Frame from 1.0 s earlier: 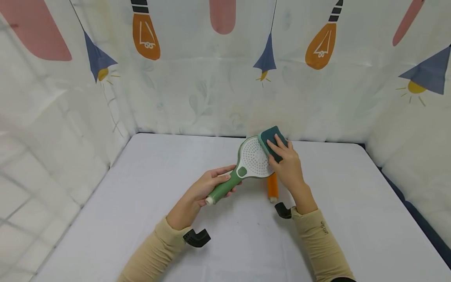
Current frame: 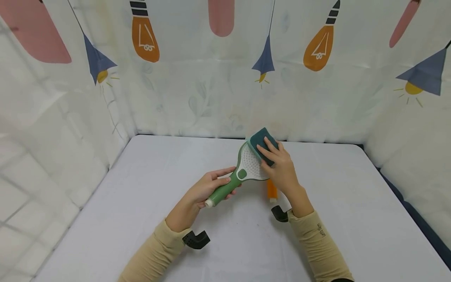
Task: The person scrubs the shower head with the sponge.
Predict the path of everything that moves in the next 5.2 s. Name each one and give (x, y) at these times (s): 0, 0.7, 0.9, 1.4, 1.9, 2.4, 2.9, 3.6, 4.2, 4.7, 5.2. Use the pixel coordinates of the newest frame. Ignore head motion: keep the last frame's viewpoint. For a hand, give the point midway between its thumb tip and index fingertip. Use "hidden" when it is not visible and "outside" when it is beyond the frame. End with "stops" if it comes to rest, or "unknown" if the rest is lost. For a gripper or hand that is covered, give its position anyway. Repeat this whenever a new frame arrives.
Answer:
green shower head: (244, 172) (231, 159) (232, 159) (229, 157) (241, 168) (240, 165) (237, 161) (228, 153) (223, 153) (201, 152) (199, 149)
teal sponge: (264, 146) (259, 149) (244, 156) (260, 147) (271, 144) (251, 152) (252, 153) (270, 144) (261, 147) (255, 149) (246, 155)
left hand: (226, 174) (214, 164) (215, 164) (212, 162) (223, 172) (223, 170) (219, 166) (214, 162) (215, 165) (206, 161) (203, 158)
right hand: (254, 154) (248, 156) (234, 165) (252, 156) (261, 148) (243, 162) (244, 163) (262, 151) (254, 155) (249, 158) (240, 164)

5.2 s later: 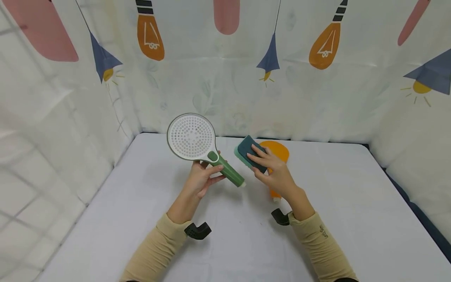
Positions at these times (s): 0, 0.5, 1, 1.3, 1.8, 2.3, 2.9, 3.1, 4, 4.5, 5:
green shower head: (203, 147) (204, 148) (209, 149) (209, 149) (202, 146) (209, 147) (199, 144) (204, 145) (198, 145) (210, 152) (194, 145)
teal sponge: (251, 154) (242, 161) (234, 162) (233, 164) (238, 165) (233, 163) (243, 166) (239, 163) (248, 168) (235, 165) (241, 169)
left hand: (208, 156) (201, 151) (205, 153) (205, 153) (200, 149) (206, 151) (196, 146) (201, 148) (195, 148) (208, 156) (193, 148)
right hand: (245, 163) (235, 172) (227, 174) (227, 176) (231, 178) (226, 177) (238, 176) (233, 173) (241, 178) (225, 176) (235, 183)

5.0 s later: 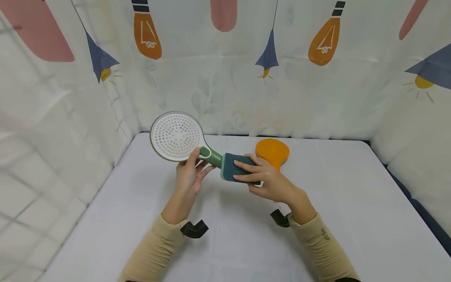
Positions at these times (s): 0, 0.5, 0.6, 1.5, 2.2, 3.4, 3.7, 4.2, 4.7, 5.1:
green shower head: (192, 145) (208, 151) (206, 151) (209, 150) (202, 147) (202, 152) (199, 149) (204, 152) (198, 149) (211, 154)
left hand: (192, 148) (206, 154) (206, 154) (207, 153) (201, 151) (200, 155) (198, 153) (202, 155) (197, 152) (209, 158)
right hand: (234, 182) (226, 175) (224, 179) (230, 175) (242, 178) (229, 187) (240, 179) (232, 181) (241, 180) (232, 176)

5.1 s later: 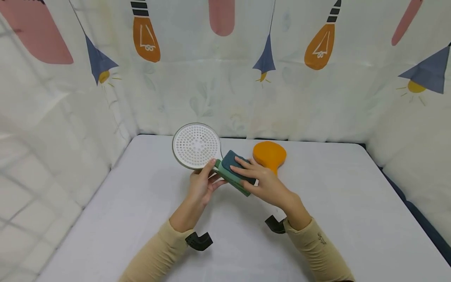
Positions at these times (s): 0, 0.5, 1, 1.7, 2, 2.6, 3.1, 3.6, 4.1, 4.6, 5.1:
green shower head: (209, 156) (199, 151) (196, 146) (197, 149) (196, 148) (204, 147) (197, 147) (199, 148) (206, 153) (197, 150) (202, 148)
teal sponge: (237, 168) (249, 173) (249, 168) (248, 165) (247, 166) (247, 166) (241, 164) (237, 165) (232, 166) (230, 174) (236, 165)
left hand: (207, 159) (196, 154) (196, 154) (192, 152) (190, 150) (187, 147) (197, 153) (190, 150) (201, 156) (188, 151) (193, 150)
right hand: (230, 177) (244, 181) (243, 177) (243, 173) (242, 174) (242, 174) (235, 175) (231, 178) (222, 179) (223, 189) (231, 171)

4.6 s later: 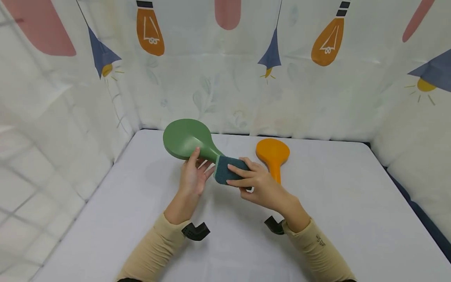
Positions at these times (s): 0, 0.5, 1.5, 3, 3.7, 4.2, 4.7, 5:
green shower head: (200, 146) (205, 144) (195, 142) (207, 146) (203, 144) (211, 143) (209, 144) (200, 143)
teal sponge: (233, 172) (239, 162) (245, 168) (241, 161) (241, 166) (241, 162) (237, 157) (230, 171)
left hand: (192, 147) (196, 146) (182, 141) (197, 148) (190, 144) (198, 144) (201, 147) (192, 145)
right hand: (226, 186) (235, 169) (242, 166) (237, 170) (240, 166) (239, 168) (228, 172) (225, 186)

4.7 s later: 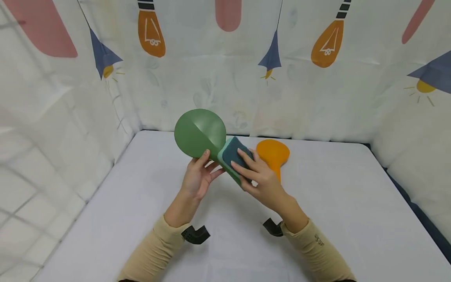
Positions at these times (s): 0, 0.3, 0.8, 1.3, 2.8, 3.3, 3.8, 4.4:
green shower head: (210, 145) (201, 144) (197, 141) (197, 142) (186, 146) (184, 148) (180, 152) (178, 157)
teal sponge: (237, 157) (231, 171) (235, 167) (236, 163) (292, 136) (307, 139) (316, 143) (320, 146)
left hand: (202, 148) (193, 146) (183, 140) (182, 140) (178, 149) (173, 149) (166, 154) (163, 159)
right hand: (229, 172) (226, 187) (230, 182) (232, 176) (285, 142) (300, 141) (309, 144) (315, 146)

